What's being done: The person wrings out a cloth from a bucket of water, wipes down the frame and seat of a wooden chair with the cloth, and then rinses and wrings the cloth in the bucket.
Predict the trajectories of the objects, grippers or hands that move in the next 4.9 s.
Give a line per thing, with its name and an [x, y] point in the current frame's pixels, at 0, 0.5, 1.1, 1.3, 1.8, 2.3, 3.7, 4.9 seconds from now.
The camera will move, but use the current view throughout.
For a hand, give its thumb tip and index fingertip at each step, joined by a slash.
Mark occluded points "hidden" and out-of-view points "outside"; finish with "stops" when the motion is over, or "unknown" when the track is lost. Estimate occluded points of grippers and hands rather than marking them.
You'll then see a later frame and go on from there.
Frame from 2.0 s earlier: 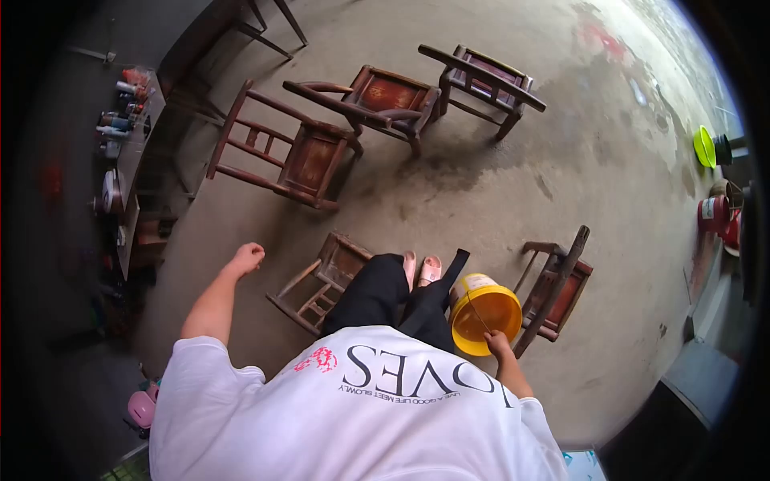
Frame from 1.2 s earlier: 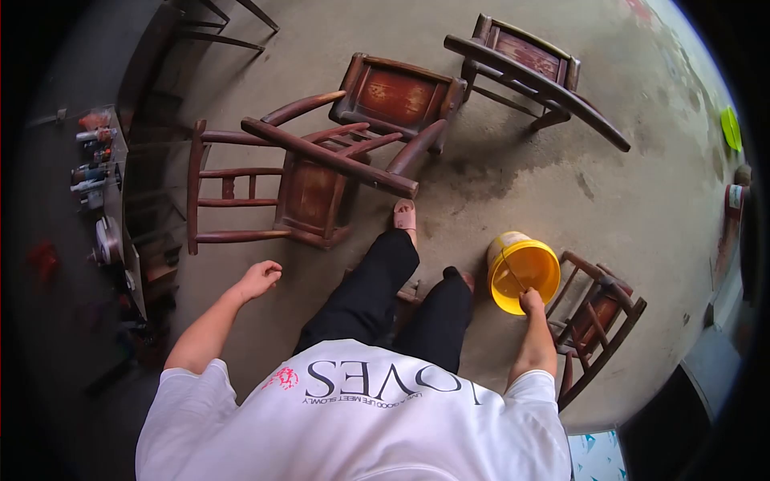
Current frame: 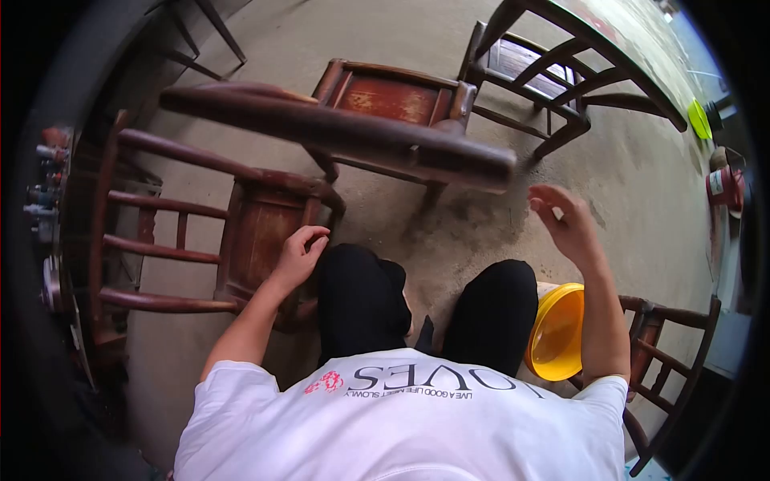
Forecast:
wooden chair with worn red seat: [379, 126] [352, 136] [352, 136] [352, 136] [352, 136] [352, 136] [352, 136] [347, 207]
reddish-brown wooden chair: [223, 240] [223, 240] [223, 240] [223, 240] [223, 240] [223, 240] [179, 335] outside

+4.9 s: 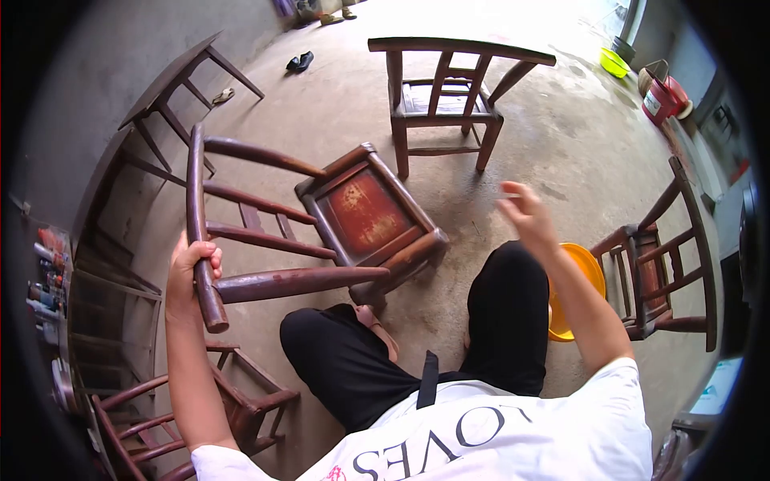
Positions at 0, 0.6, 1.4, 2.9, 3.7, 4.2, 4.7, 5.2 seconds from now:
white cloth: hidden hidden [555, 304] [588, 288] [591, 276] [588, 273] [598, 269] [616, 272]
wooden chair with worn red seat: [319, 228] [351, 198] stops
left hand: [210, 240]/[206, 229] [263, 244]/[273, 242] [563, 260]/[566, 267] [587, 272]/[592, 270] [582, 249]/[595, 263] [588, 257]/[591, 267] [595, 264]/[588, 263] [606, 252]/[601, 263]
right hand: [500, 202]/[503, 186] [549, 294]/[572, 281] [562, 296]/[565, 297] [606, 267]/[591, 269] [588, 266]/[588, 263] [597, 253]/[588, 260] [618, 256]/[606, 259] [633, 234]/[625, 244]

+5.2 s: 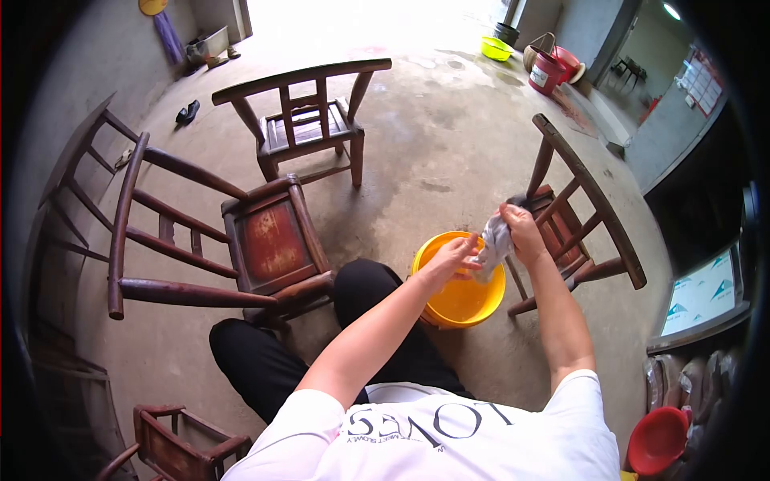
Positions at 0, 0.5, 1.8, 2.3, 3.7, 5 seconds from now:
white cloth: [493, 247] [375, 194] [223, 281] [104, 274] [153, 275] [177, 279]
wooden chair with worn red seat: [231, 240] [231, 240] [231, 240] [227, 236] [218, 240] [207, 246]
left hand: [472, 231]/[474, 242] [303, 182]/[304, 178] [161, 323]/[174, 317] [156, 294]/[163, 276] [154, 303]/[160, 287] [102, 306]/[108, 275]
right hand: [502, 204]/[497, 216] [424, 128]/[418, 138] [213, 249]/[199, 254] [104, 306]/[106, 297] [158, 308]/[147, 297] [171, 301]/[168, 286]

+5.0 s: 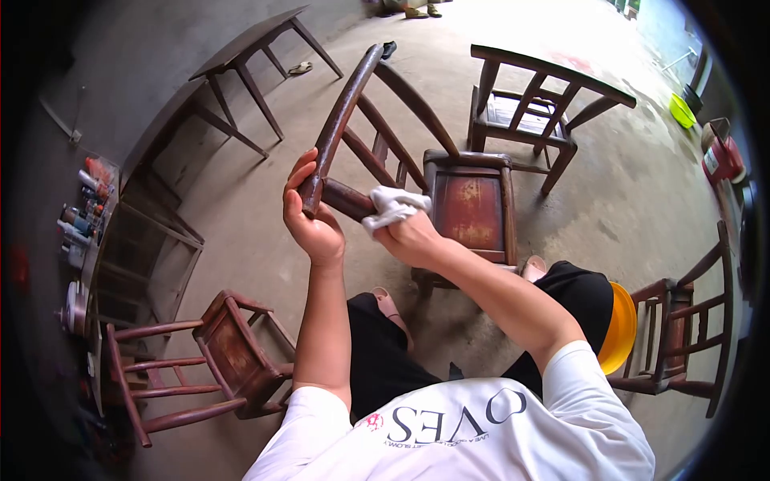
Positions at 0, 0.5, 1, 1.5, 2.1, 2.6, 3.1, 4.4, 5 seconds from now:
white cloth: [393, 207] [408, 223] [444, 253] [412, 225] [419, 232] [439, 243] [421, 234] [430, 239] [433, 240]
wooden chair with worn red seat: [419, 186] [413, 162] [414, 183] [419, 170] [428, 174] [428, 172] [437, 171] [435, 175] hidden
left hand: [288, 194]/[314, 165] [283, 202]/[311, 161] [277, 201]/[308, 155] [278, 200]/[317, 154] [275, 233]/[325, 166] [319, 190]/[365, 168] [332, 194]/[372, 172] [350, 192]/[377, 173] unknown
right hand: [373, 225]/[378, 208] [385, 237]/[394, 224] [425, 264]/[425, 238] [400, 239]/[393, 225] [407, 240]/[399, 234] [430, 252]/[416, 246] [409, 243]/[402, 240] [420, 248]/[418, 251] [426, 251]/[417, 248]

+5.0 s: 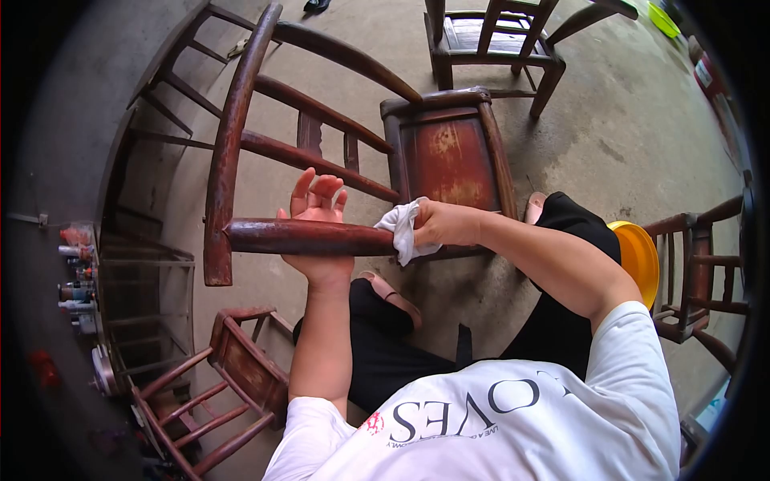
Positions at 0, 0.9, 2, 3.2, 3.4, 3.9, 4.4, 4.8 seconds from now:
white cloth: [403, 230] [391, 228] [382, 228] [430, 208] [441, 207] [399, 214] [410, 243] [364, 239]
wooden chair with worn red seat: hidden [375, 159] [373, 158] [366, 154] [365, 154] [355, 161] [355, 168] [352, 169]
right hand: [396, 249]/[386, 243] [379, 251]/[376, 239] [372, 244]/[364, 233] [442, 188]/[394, 191] [456, 158]/[402, 180] [409, 229]/[379, 205] [395, 256]/[381, 241] [349, 263]/[328, 241]

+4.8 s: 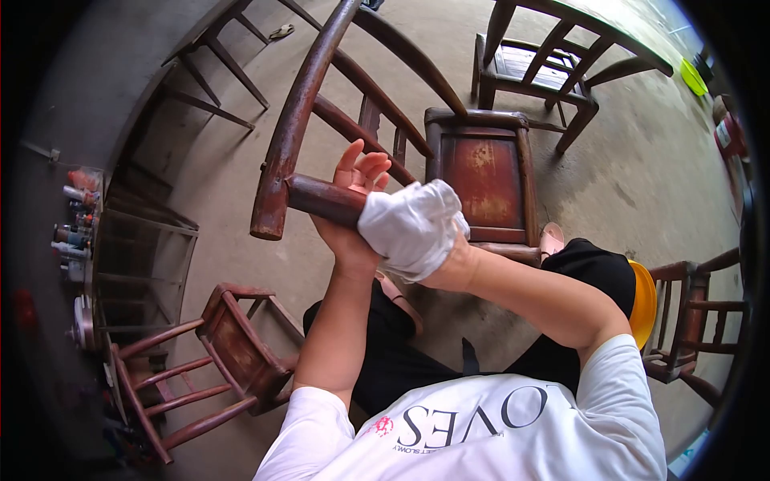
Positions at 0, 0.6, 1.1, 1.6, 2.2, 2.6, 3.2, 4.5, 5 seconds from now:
white cloth: [411, 226] [355, 186] [323, 189] [322, 189] [335, 164] [347, 187] [341, 190] [337, 181] [333, 215]
wooden chair with worn red seat: [417, 156] [403, 151] [393, 150] [413, 147] [419, 147] [419, 147] [417, 153] stops
left hand: [311, 181]/[358, 144] [227, 229]/[241, 166] [236, 217]/[250, 155] [276, 83]/[286, 70] [303, 72]/[302, 71] [320, 78]/[308, 61] stops
right hand: [390, 248]/[376, 221] [330, 219]/[329, 203] [314, 207]/[312, 197] [314, 205]/[307, 195] [306, 173]/[314, 180] [324, 205]/[318, 190] [316, 207]/[309, 196] [304, 200]/[308, 180] [298, 219]/[292, 201]

